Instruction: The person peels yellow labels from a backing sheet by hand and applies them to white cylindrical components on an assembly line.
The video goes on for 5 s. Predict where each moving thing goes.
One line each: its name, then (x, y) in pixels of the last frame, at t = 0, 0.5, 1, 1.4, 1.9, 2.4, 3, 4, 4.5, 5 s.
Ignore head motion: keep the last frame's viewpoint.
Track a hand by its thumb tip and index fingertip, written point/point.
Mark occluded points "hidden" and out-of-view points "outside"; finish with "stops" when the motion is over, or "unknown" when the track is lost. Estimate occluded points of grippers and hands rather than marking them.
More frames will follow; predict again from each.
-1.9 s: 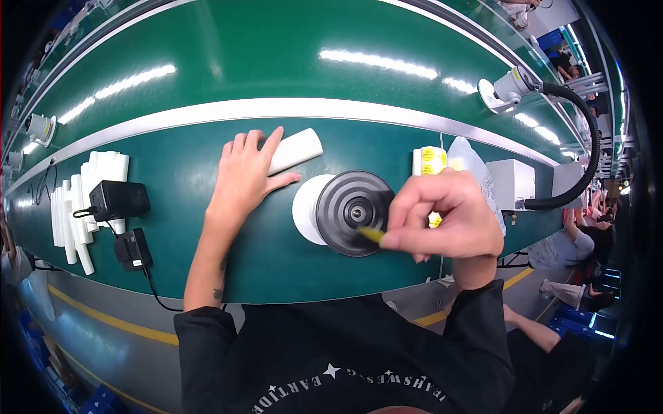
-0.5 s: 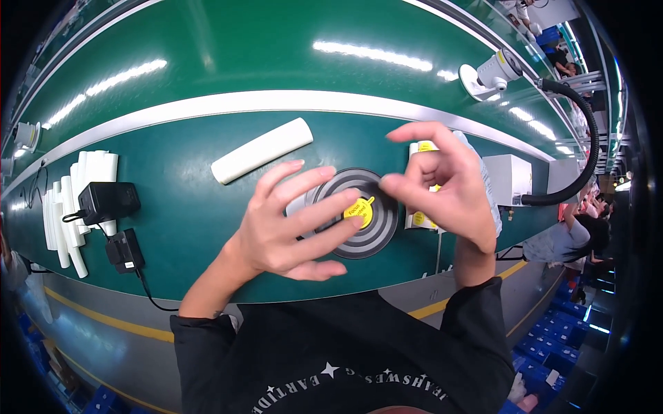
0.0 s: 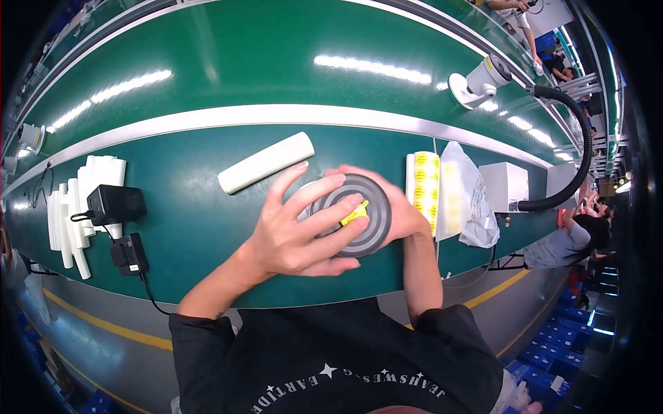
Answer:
white cylindrical projector with stand: (344, 214) (354, 209) (369, 200) (368, 212) (377, 230) (365, 246) (378, 230) (341, 31) (314, 27) (314, 27)
white cylindrical projector with stand: (481, 82) (481, 82) (481, 82) (481, 82) (481, 82) (481, 82) (481, 82) (481, 82) (481, 82) (441, 69)
rolled white label backing sheet: (266, 162) (266, 162) (266, 162) (266, 162) (266, 162) (266, 162) (266, 162) (266, 162) (266, 162) (291, 160)
round yellow label: (355, 214) (400, 199) (416, 201) (429, 203) (443, 204) (349, 217) hidden hidden hidden hidden
left hand: (352, 256)/(357, 220) (339, 255)/(314, 184) (289, 179)/(317, 146) (292, 169)/(339, 171) (311, 170)/(350, 168) (331, 190)/(351, 188) (321, 182)/(345, 175) (337, 193)/(348, 181) (336, 194)/(348, 183) (299, 177)/(297, 148)
right hand: (359, 252)/(343, 172) (378, 248)/(370, 175) (401, 232)/(399, 148) (404, 158)/(346, 164) (429, 266)/(401, 153) (371, 248)/(363, 232) (403, 211)/(381, 179) (316, 16)/outside (406, 81)/(432, 85) (403, 72)/(416, 77)

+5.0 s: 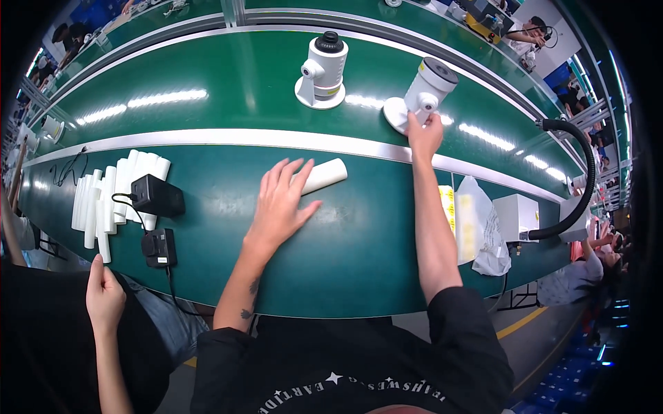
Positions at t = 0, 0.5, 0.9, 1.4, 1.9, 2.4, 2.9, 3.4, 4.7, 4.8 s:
white cylindrical projector with stand: (424, 95) (342, 235) (339, 238) stops
rolled white label backing sheet: (309, 180) (307, 157) (347, 142) (366, 144) (367, 155) (354, 146) (348, 171) (307, 185) (270, 190) (270, 190)
round yellow label: hidden hidden hidden hidden hidden (359, 146) (355, 150) (381, 173) (355, 245) (355, 245)
left hand: (314, 195)/(314, 169) (295, 161)/(315, 159) (358, 162)/(338, 130) (362, 159)/(345, 128) (350, 163)/(354, 132) (364, 171)/(357, 128) (354, 163)/(345, 141) (321, 162)/(299, 142) (333, 274)/(344, 250) (333, 273)/(344, 250)
right hand: (409, 113)/(422, 118) (356, 264)/(363, 243) (378, 248)/(379, 226) (381, 140)/(387, 130) (392, 130)/(400, 121) (368, 153)/(372, 133) (365, 155)/(369, 143) (392, 178)/(397, 177) (369, 237)/(376, 235) (369, 237)/(376, 235)

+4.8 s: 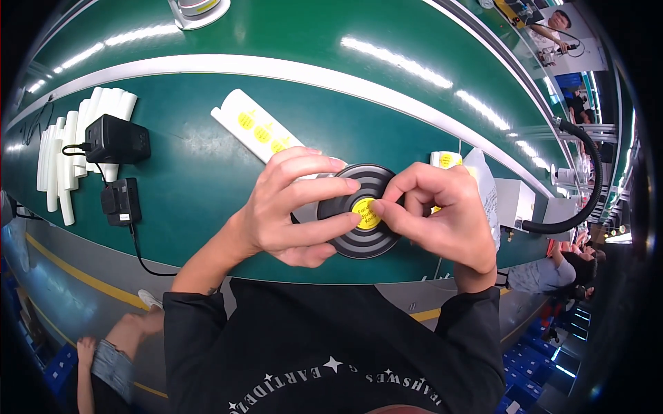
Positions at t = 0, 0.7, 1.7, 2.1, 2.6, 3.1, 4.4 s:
white cylindrical projector with stand: (350, 208) (350, 208) (357, 202) (393, 196) (385, 219) (375, 221) (412, 44)
rolled white label backing sheet: (262, 131) (262, 131) (262, 131) (262, 131) (262, 131) (262, 131) (259, 108)
round yellow label: (366, 213) (373, 209) (365, 203) (468, 203) (444, 236) (345, 194) hidden
left hand: (335, 246)/(352, 218) (354, 263)/(369, 221) (347, 253)/(346, 204) (286, 169)/(325, 118) (298, 135)/(350, 133) (344, 149)/(357, 143) (297, 119)/(282, 90)
right hand: (384, 206)/(393, 205) (413, 177)/(416, 153) (367, 230)/(344, 156) (416, 270)/(438, 137) (410, 202)/(396, 160) (364, 229)/(361, 204) (427, 35)/(441, 29)

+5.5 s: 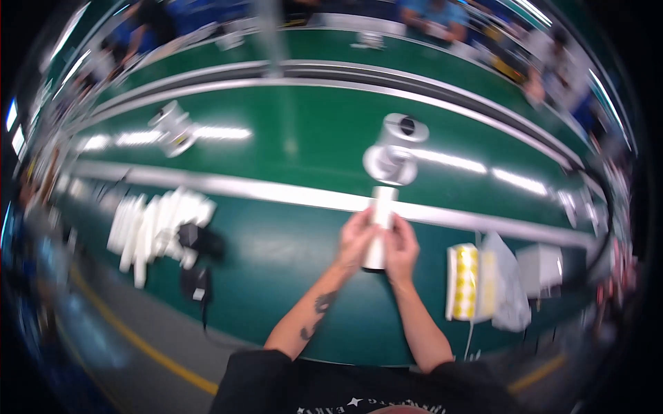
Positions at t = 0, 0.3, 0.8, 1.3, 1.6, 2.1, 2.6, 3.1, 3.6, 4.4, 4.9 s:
left hand: (377, 227)/(373, 206) (372, 227)/(374, 216) (364, 221)/(370, 214) (364, 220)/(370, 213) (364, 223)/(372, 216) (372, 224)/(377, 216) stops
right hand: (385, 231)/(393, 215) (372, 237)/(381, 216) stops

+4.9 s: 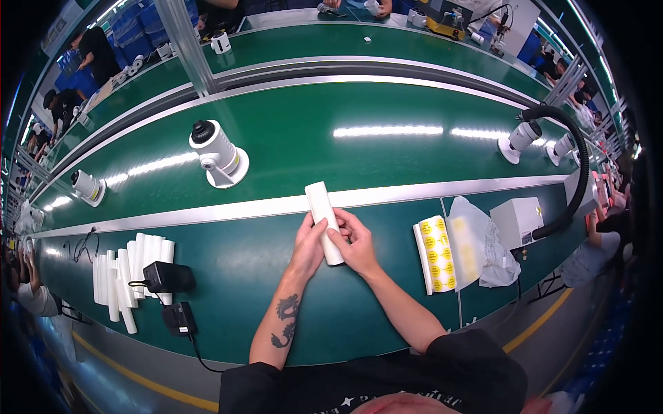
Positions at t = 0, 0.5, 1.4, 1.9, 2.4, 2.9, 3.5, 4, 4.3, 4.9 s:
white cylindrical projector with stand: (520, 140) (520, 140) (520, 140) (520, 140) (520, 140) (520, 140) (520, 140) (520, 140) (489, 132) (470, 129)
right hand: (329, 231)/(333, 209) (329, 232)/(332, 210) (325, 231)/(330, 209) (326, 231)/(329, 210) (325, 230)/(330, 210) (325, 232)/(329, 210) (324, 231)/(328, 209) (456, 138)/(468, 135) (474, 128)/(499, 135) (463, 121)/(491, 117)

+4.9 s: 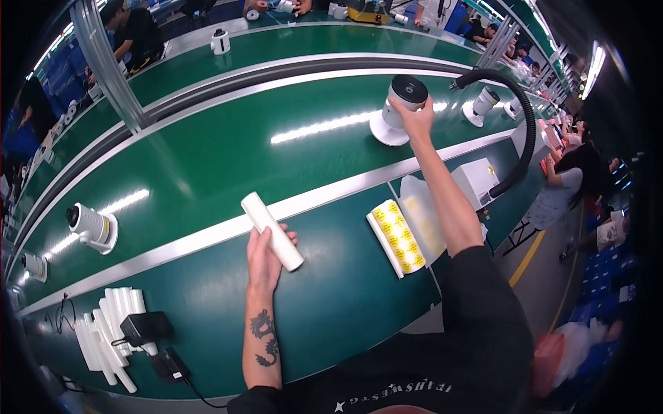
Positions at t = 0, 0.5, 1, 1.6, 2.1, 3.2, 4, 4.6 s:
white cylindrical projector with stand: (400, 109) (328, 308) (320, 306) stops
rolled white label backing sheet: (272, 232) (256, 226) (266, 215) (286, 209) (298, 199) (287, 219) (276, 241) (269, 258)
round yellow label: hidden hidden hidden hidden hidden (290, 220) (325, 284) (338, 307)
left hand: (266, 227)/(271, 217) (253, 217)/(261, 204) (266, 208)/(263, 192) (281, 210)/(274, 190) (286, 212)/(284, 195) (296, 227)/(259, 185) (256, 219)/(245, 222) (254, 271)/(246, 263)
right hand: (392, 103)/(419, 93) (361, 330)/(330, 272) (363, 309)/(326, 242) (316, 221)/(316, 205) (330, 200)/(335, 190) (301, 217)/(300, 208) (343, 286)/(343, 276) (347, 297)/(352, 293)

